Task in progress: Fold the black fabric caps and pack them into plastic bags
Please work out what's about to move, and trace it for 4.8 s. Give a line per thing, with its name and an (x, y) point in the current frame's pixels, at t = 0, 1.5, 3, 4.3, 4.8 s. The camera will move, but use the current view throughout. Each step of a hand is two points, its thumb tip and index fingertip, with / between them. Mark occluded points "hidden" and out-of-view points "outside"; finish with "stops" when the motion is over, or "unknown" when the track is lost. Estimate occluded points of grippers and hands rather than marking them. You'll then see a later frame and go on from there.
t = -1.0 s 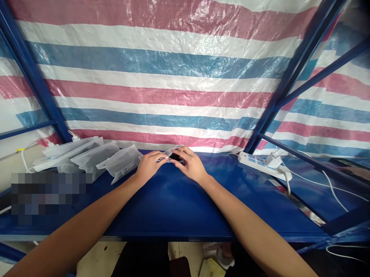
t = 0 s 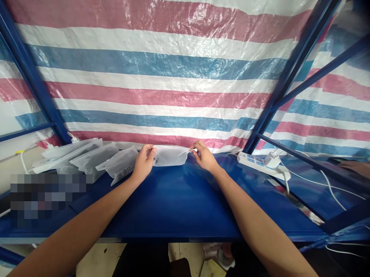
frosted plastic zip bag: (171, 156) (132, 162) (125, 163) (118, 162) (118, 162)
frosted plastic zip bag: (74, 156) (74, 156) (91, 136) (162, 156) (164, 156)
frosted plastic zip bag: (120, 164) (116, 160) (102, 158) stops
left hand: (155, 149)/(154, 149) (110, 158)/(109, 157) (93, 138)/(92, 136) (159, 160)/(159, 153) (159, 157)/(159, 159)
right hand: (193, 149)/(190, 150) (143, 181)/(135, 165) (135, 185)/(130, 166) (180, 152)/(178, 153) (171, 157)/(168, 151)

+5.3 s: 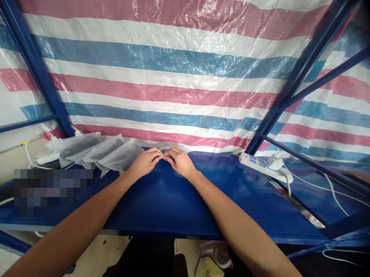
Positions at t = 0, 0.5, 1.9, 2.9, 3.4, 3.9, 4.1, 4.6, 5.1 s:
frosted plastic zip bag: (163, 153) (167, 148) (168, 154) (163, 145) (162, 145) (155, 157) (160, 158) (158, 159) (156, 160)
black fabric cap: hidden (168, 147) (167, 153) (178, 147) (180, 147) (197, 142) (197, 144) (193, 159) (186, 156)
left hand: (161, 156)/(165, 159) (152, 146)/(154, 147) (156, 146)/(159, 153) (148, 141)/(151, 148) (145, 140)/(148, 143) (146, 151)/(147, 143) (156, 160)/(161, 156) (169, 164)/(172, 166) (169, 165)/(169, 167)
right hand: (164, 157)/(163, 158) (186, 149)/(183, 149) (168, 155)/(168, 156) (178, 145)/(179, 149) (181, 145)/(183, 148) (202, 140)/(201, 143) (200, 143)/(201, 145) (191, 154)/(197, 156) (185, 153)/(186, 144)

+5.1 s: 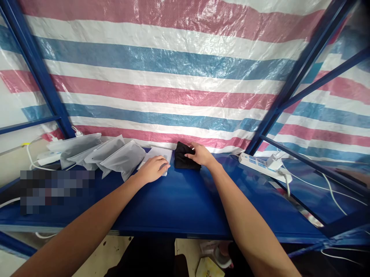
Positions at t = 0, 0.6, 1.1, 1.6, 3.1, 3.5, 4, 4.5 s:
black fabric cap: (187, 157) (189, 164) (186, 177) (204, 172) (202, 185) (220, 182) (223, 181) (228, 180)
left hand: (170, 165)/(170, 167) (167, 163)/(167, 167) (167, 164)/(167, 166) (163, 160)/(164, 165) (167, 166)/(168, 160) (166, 162)/(161, 162) (172, 167)/(164, 156) (142, 146)/(139, 141)
right hand: (186, 153)/(187, 145) (204, 132)/(201, 139) (182, 162)/(181, 165) (195, 164)/(202, 167) (175, 160)/(180, 151) (194, 159)/(199, 152) (193, 156)/(198, 152) (172, 175)/(169, 164)

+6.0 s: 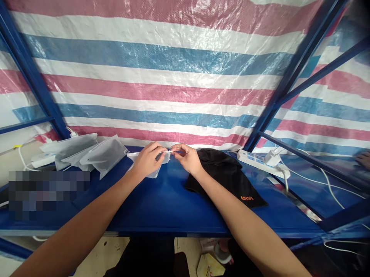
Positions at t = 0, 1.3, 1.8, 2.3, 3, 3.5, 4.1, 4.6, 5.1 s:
frosted plastic zip bag: (155, 160) (166, 154) (173, 151) (172, 151) (148, 142) (153, 163) stops
black fabric cap: hidden (175, 157) (172, 151) (171, 151) (187, 144) (196, 162) (205, 165) (203, 172) (208, 177)
left hand: (165, 153)/(168, 152) (166, 158)/(168, 157) (159, 147)/(163, 153) (158, 148)/(157, 157) (134, 138)/(136, 146) (147, 151)/(147, 149) (194, 177)/(189, 156) (194, 179)/(192, 161) (195, 183)/(196, 167)
right hand: (172, 153)/(172, 150) (173, 163)/(170, 152) (174, 154)/(174, 153) (174, 152)/(175, 153) (191, 144)/(194, 146) (198, 145)/(197, 147) (210, 138)/(206, 146) (212, 168)/(207, 160) (215, 141)/(218, 144)

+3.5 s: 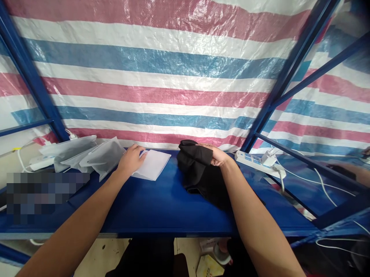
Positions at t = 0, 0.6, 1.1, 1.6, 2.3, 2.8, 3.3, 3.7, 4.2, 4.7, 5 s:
frosted plastic zip bag: (136, 175) (136, 175) (136, 175) (136, 175) (136, 175) (136, 175) (136, 175) (136, 175) (145, 169) stops
black fabric cap: (194, 163) (204, 166) (201, 173) (206, 178) (208, 177) (216, 178) (221, 182) (222, 178) stops
left hand: (146, 153)/(146, 151) (192, 177)/(188, 157) (193, 180)/(191, 162) (193, 184)/(194, 168) (197, 187)/(195, 184) (219, 186)/(223, 181) (236, 217)/(233, 190) (228, 231)/(232, 207) (149, 164)/(149, 158) (147, 165)/(148, 160) (147, 167)/(147, 160)
right hand: (197, 146)/(195, 148) (208, 139)/(204, 148) (210, 169)/(205, 161) (213, 143)/(216, 146) (200, 149)/(202, 143) (203, 145)/(204, 151) (216, 151)/(218, 152) (163, 159)/(164, 154) (154, 169)/(154, 162) (149, 172)/(149, 164) (145, 177)/(147, 165)

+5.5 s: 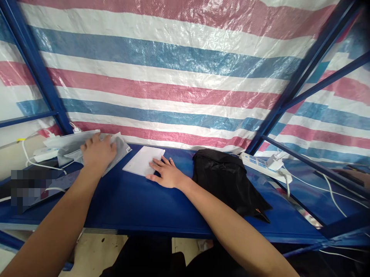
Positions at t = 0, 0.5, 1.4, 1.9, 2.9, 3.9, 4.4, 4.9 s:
frosted plastic zip bag: (142, 165) (148, 171) (148, 171) (148, 171) (148, 171) (148, 171) hidden hidden
frosted plastic zip bag: (111, 152) (133, 138) (155, 154) (155, 153) (153, 157) (154, 157) (158, 156) (158, 155)
black fabric cap: hidden hidden hidden (156, 149) hidden (156, 157) (163, 159) (157, 155)
left hand: (118, 141)/(112, 138) (133, 141)/(139, 138) (150, 159)/(155, 158) (143, 150)/(146, 148) (148, 156)/(150, 158) (148, 154)/(150, 155) (156, 155)/(161, 152) (149, 146)/(150, 158)
right hand: (147, 177)/(148, 163) (153, 157)/(169, 135) (155, 159)/(152, 157) (170, 151)/(167, 148) (159, 163)/(154, 159) (158, 162)/(158, 165) (164, 159)/(162, 157) (159, 159)/(160, 157)

